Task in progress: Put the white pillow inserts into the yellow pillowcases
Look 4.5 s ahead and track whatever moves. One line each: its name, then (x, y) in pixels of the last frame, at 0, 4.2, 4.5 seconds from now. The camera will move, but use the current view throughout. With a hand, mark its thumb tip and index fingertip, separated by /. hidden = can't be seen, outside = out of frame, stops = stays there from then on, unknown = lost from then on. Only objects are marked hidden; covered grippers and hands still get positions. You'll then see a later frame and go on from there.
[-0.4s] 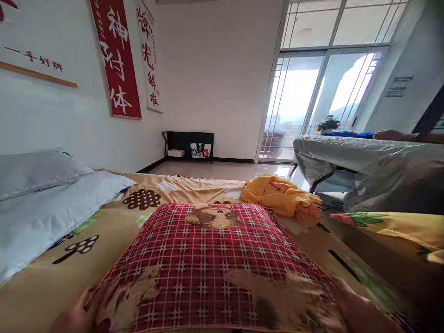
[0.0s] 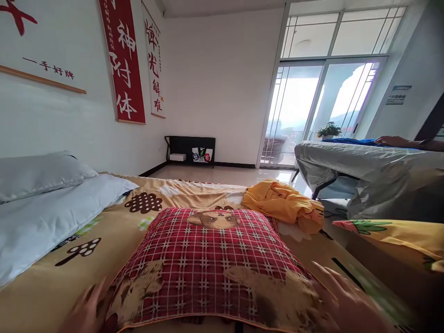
yellow carrot-print pillowcase: (279, 201) (242, 219) (230, 218)
left hand: (104, 296)/(106, 278) (217, 214)/(232, 223) (206, 213)/(205, 215)
right hand: (317, 287)/(309, 268) (220, 251)/(210, 237) (226, 250)/(220, 245)

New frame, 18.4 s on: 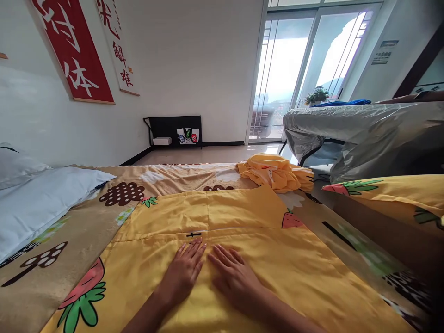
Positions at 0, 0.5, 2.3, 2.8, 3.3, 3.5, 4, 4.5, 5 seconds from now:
left hand: (203, 262)/(209, 245) (136, 281)/(139, 262) unknown
right hand: (214, 279)/(208, 253) (281, 271)/(273, 253) unknown

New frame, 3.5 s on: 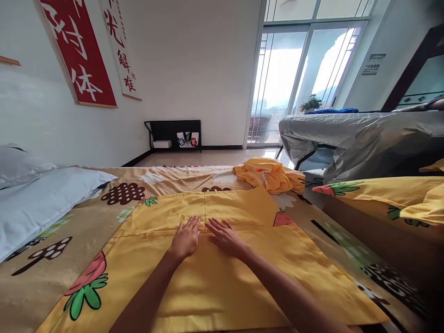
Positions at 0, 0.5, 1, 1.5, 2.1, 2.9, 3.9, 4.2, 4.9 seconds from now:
yellow carrot-print pillowcase: (207, 253) (207, 253) (207, 253) (207, 253) (207, 253) (207, 253) (207, 253) (207, 253) (206, 237)
left hand: (197, 234)/(200, 222) (172, 214)/(167, 208) (170, 202)/(166, 197) (190, 202)/(189, 196) (202, 203)/(199, 196) (187, 199)/(181, 194) (130, 218)/(130, 213) unknown
right hand: (209, 237)/(206, 225) (243, 211)/(243, 205) (242, 199)/(244, 193) (224, 200)/(222, 195) (209, 203)/(211, 196) (225, 198)/(227, 191) (266, 211)/(265, 204) (280, 219)/(276, 214) (210, 239)/(206, 231)

